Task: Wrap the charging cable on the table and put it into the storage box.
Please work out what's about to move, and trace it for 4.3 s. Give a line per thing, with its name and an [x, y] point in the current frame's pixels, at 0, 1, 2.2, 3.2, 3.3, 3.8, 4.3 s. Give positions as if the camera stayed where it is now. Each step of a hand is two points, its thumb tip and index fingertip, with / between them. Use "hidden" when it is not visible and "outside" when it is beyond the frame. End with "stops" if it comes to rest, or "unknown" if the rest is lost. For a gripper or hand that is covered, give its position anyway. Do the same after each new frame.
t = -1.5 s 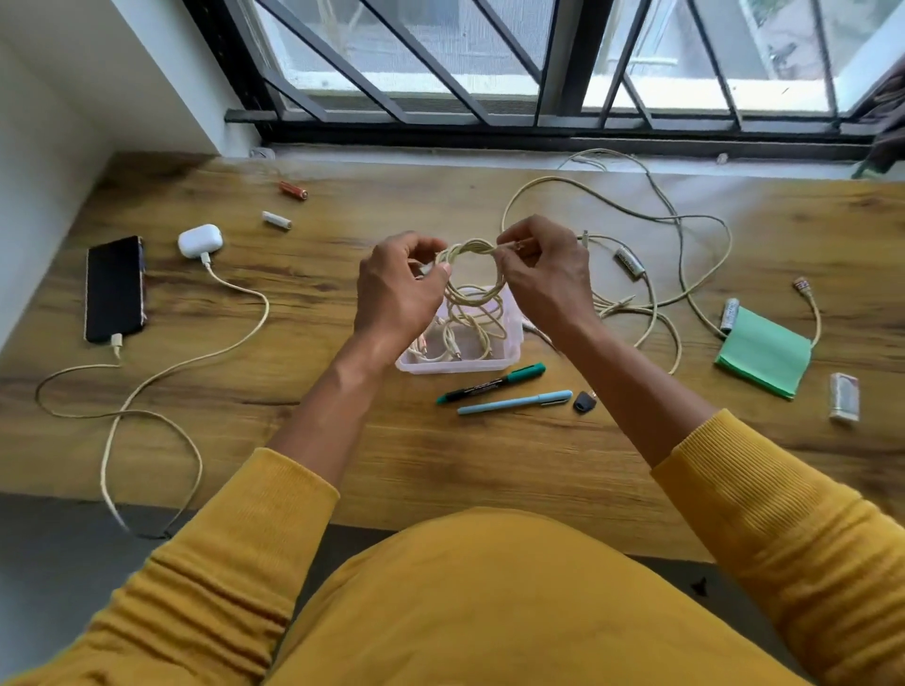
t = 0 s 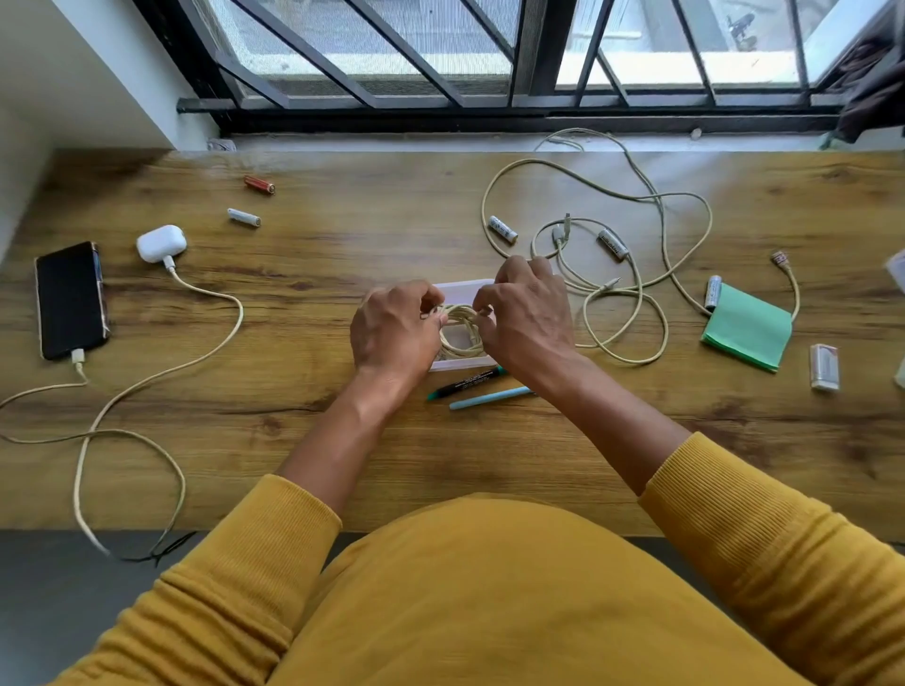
beige charging cable: [601, 194] [601, 194] [598, 215] [685, 211] [709, 215] [753, 239] [704, 233]
left hand: [443, 305]/[436, 287] [439, 289]/[435, 281] [569, 265]/[566, 253] [668, 218]/[676, 225] [683, 224]/[691, 245] [698, 239]/[671, 286] [721, 197]/[701, 225]
right hand: [483, 309]/[481, 309] [498, 318]/[485, 311] [577, 262]/[579, 253] [721, 168]/[699, 144] [768, 141]/[745, 130] outside [703, 255]/[679, 273]

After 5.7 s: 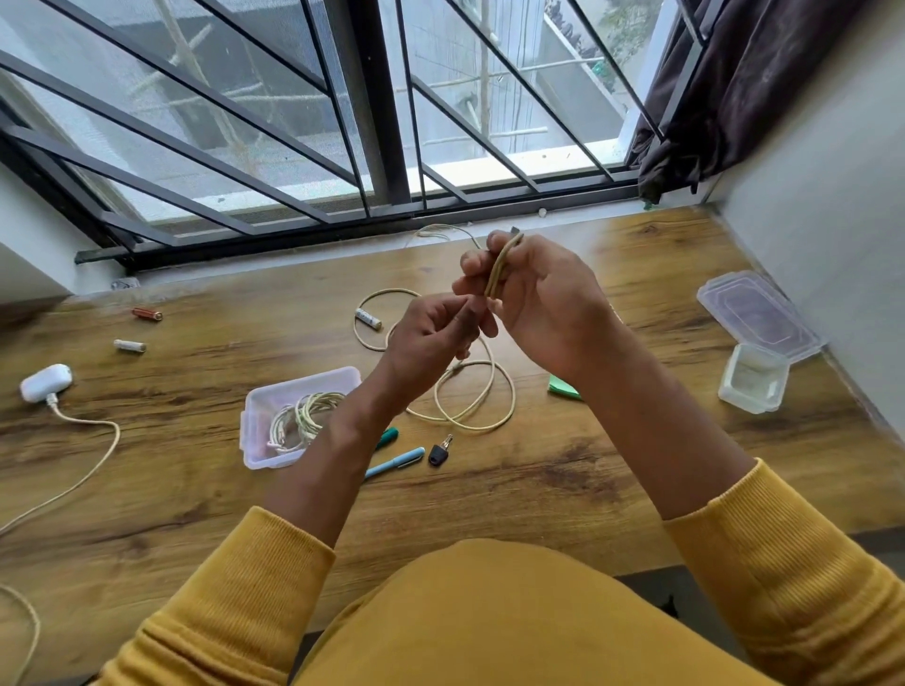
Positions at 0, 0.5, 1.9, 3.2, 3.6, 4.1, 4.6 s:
beige charging cable: [495, 276] [448, 317] [507, 258] [487, 250] [494, 231] [452, 312] [439, 309]
left hand: [477, 302]/[497, 328] [443, 242]/[425, 325] [465, 292]/[473, 317] [436, 250]/[444, 285] [443, 285]/[448, 325] [432, 280]/[418, 305] [417, 268]/[434, 296]
right hand: [506, 260]/[492, 252] [480, 297]/[492, 322] [543, 201]/[534, 220] [435, 296]/[454, 288] [516, 180]/[498, 213] [409, 294]/[427, 338] [397, 357]/[450, 355]

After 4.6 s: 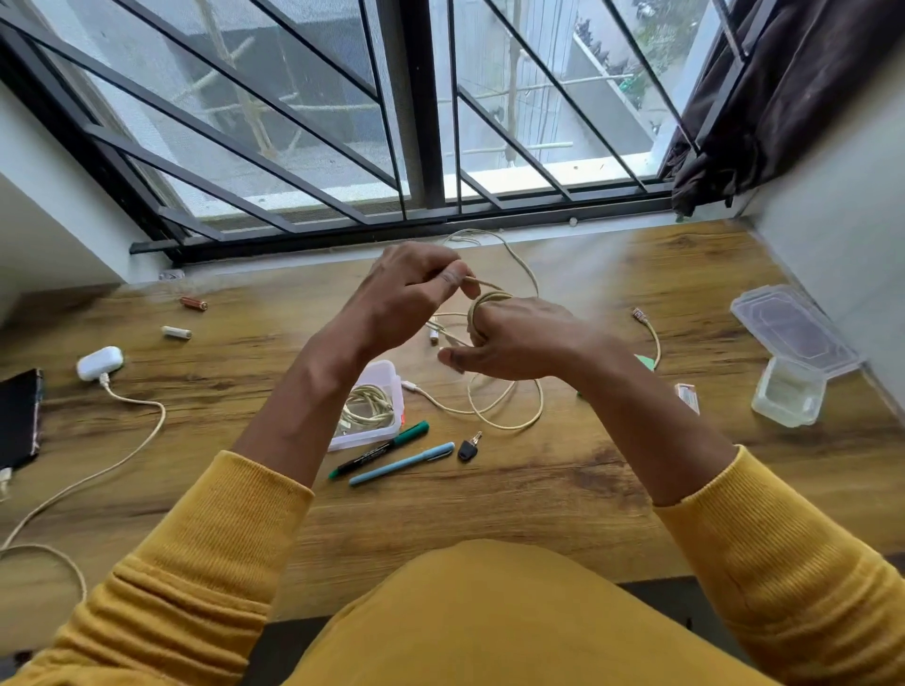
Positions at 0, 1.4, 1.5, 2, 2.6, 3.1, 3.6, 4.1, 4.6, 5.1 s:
beige charging cable: [484, 304] [485, 299] [476, 313] [467, 303] [484, 298] [481, 321] [464, 303] [438, 303] [446, 302] [436, 292]
left hand: [465, 264]/[478, 292] [454, 313]/[435, 308] [446, 313]/[429, 304] [443, 296]/[441, 251] [456, 297]/[469, 271] [453, 314]/[471, 301] [437, 296]/[445, 287] [409, 300]/[422, 297] [420, 293]/[425, 284] [404, 288]/[416, 284]
right hand: [440, 349]/[492, 349] [463, 297]/[487, 325] [452, 319]/[483, 340] [452, 340]/[482, 339] [479, 251]/[511, 311] [476, 258]/[488, 343] [486, 265]/[464, 292] [463, 291]/[443, 310] [450, 308]/[453, 295] [469, 294]/[467, 275]

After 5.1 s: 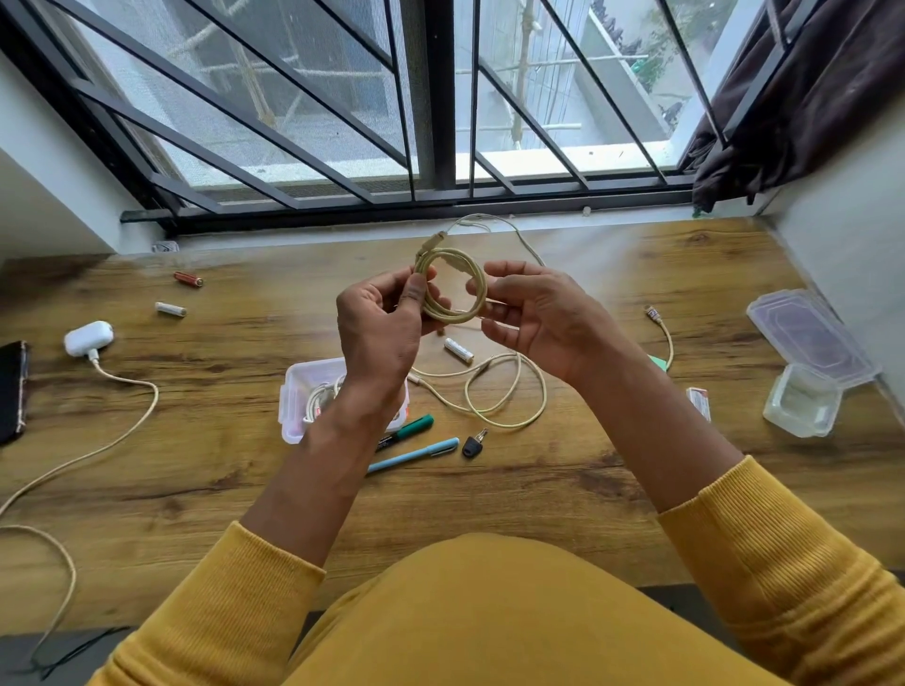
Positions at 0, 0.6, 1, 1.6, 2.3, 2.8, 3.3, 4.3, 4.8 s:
beige charging cable: [451, 284] [435, 283] [445, 283] [458, 285] [461, 284] [453, 285] [467, 280] [481, 270] [480, 271]
left hand: [417, 279]/[431, 275] [402, 282]/[413, 280] [416, 275]/[419, 271] [424, 278]/[439, 272] [421, 259]/[445, 275] [412, 268]/[416, 277] [467, 283]/[447, 272] [447, 284]/[454, 277] [452, 298]/[455, 289]
right hand: [486, 288]/[484, 268] [474, 280]/[465, 261] [466, 298]/[465, 284] [472, 289]/[481, 279] [478, 280]/[487, 272] [476, 276]/[484, 274] [489, 269]/[494, 267] [501, 264]/[508, 261] [503, 270]/[510, 265]

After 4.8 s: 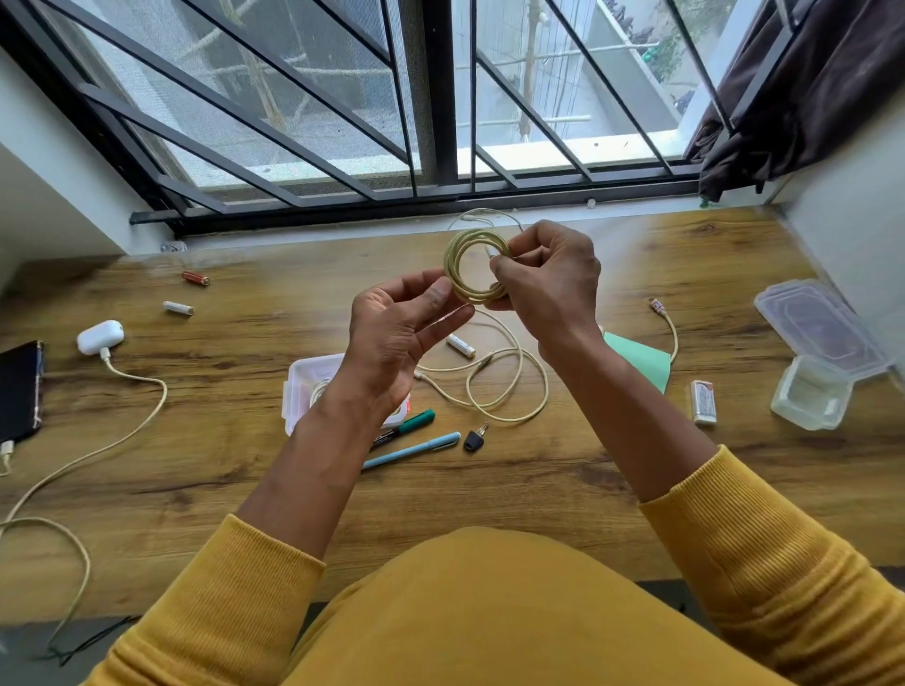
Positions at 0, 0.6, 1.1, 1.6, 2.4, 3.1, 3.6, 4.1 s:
beige charging cable: [477, 265] [471, 266] [457, 273] [458, 276] [450, 277] [439, 286] [426, 302] [420, 303]
left hand: [449, 292]/[451, 283] [444, 297]/[448, 293] [418, 270]/[434, 270] [455, 287]/[454, 271] [419, 241]/[428, 261] [406, 238]/[425, 255] [398, 242]/[422, 269] [391, 239]/[417, 259]
right hand: [500, 263]/[507, 258] [495, 262]/[505, 261] [477, 273]/[487, 271] [476, 269]/[485, 266] [467, 277]/[480, 268] [466, 273]/[455, 273] [452, 292]/[427, 297] [436, 282]/[426, 291]

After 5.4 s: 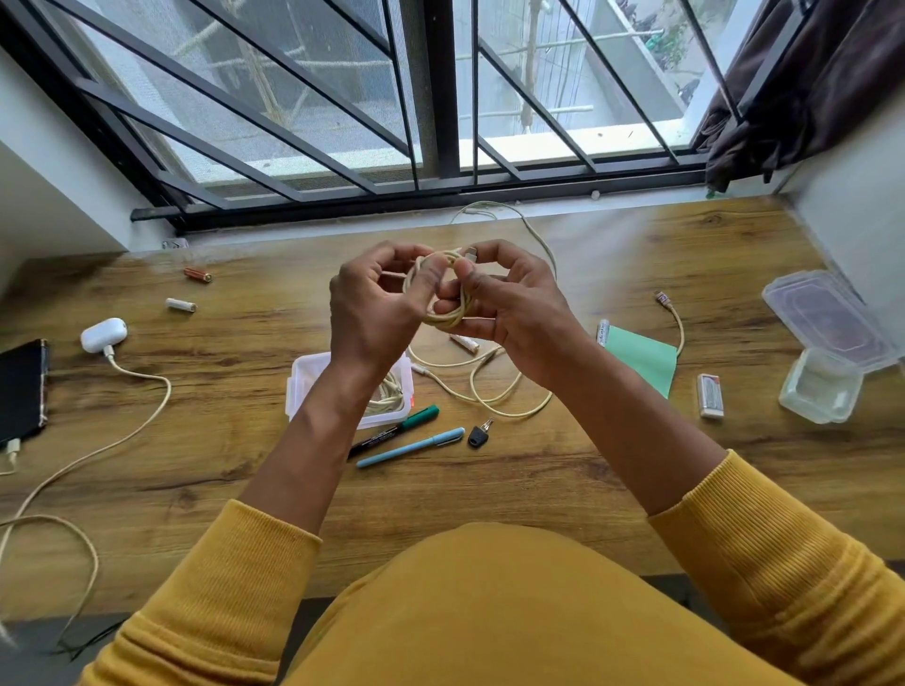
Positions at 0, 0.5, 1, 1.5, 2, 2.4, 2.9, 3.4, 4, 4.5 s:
beige charging cable: [438, 287] [445, 288] [445, 294] [438, 291] [448, 287] [450, 289] [441, 290] [448, 288] [446, 297] [435, 328]
left hand: [435, 252]/[429, 258] [436, 272]/[436, 272] [431, 286]/[440, 293] [432, 277]/[432, 265] [437, 267]/[436, 273] [441, 285]/[429, 252] [441, 270]/[435, 248] [432, 250]/[423, 254] [436, 268]/[425, 268] [409, 315]/[407, 305]
right hand: [460, 272]/[456, 264] [464, 267]/[466, 266] [461, 268]/[454, 268] [461, 289]/[453, 265] [471, 275]/[465, 249] [465, 277]/[463, 256] [452, 281]/[451, 275] [465, 264]/[457, 253] [453, 290]/[454, 266] [443, 328]/[448, 310]

